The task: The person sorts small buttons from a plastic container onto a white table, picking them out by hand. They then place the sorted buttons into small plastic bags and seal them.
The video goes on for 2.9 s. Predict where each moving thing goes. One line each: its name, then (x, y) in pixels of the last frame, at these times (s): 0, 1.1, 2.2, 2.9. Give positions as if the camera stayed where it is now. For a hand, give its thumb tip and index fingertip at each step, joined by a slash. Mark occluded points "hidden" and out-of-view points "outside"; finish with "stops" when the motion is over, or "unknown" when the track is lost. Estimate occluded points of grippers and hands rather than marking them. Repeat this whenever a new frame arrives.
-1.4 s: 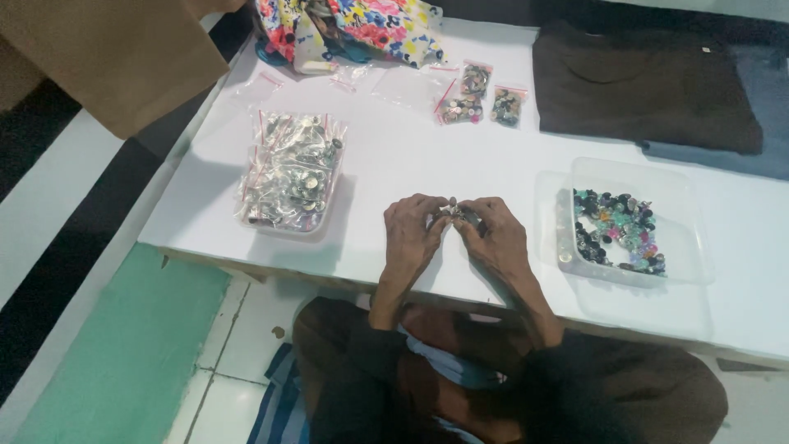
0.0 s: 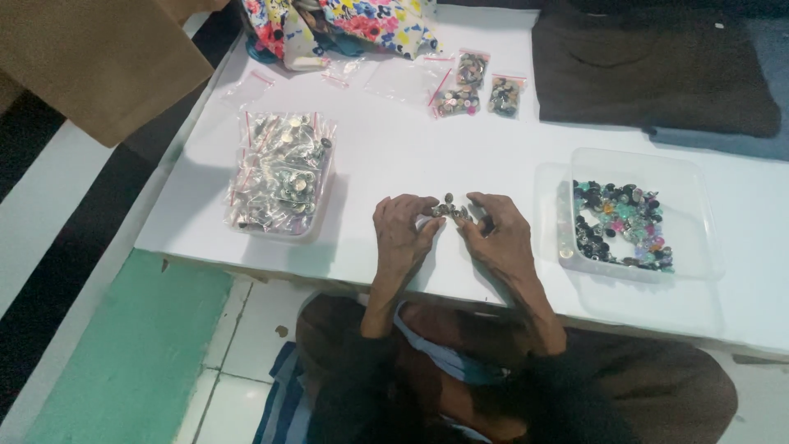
right hand: (461, 219)/(471, 195) (474, 207)/(469, 200) (468, 210)/(469, 201) (462, 222)/(463, 199)

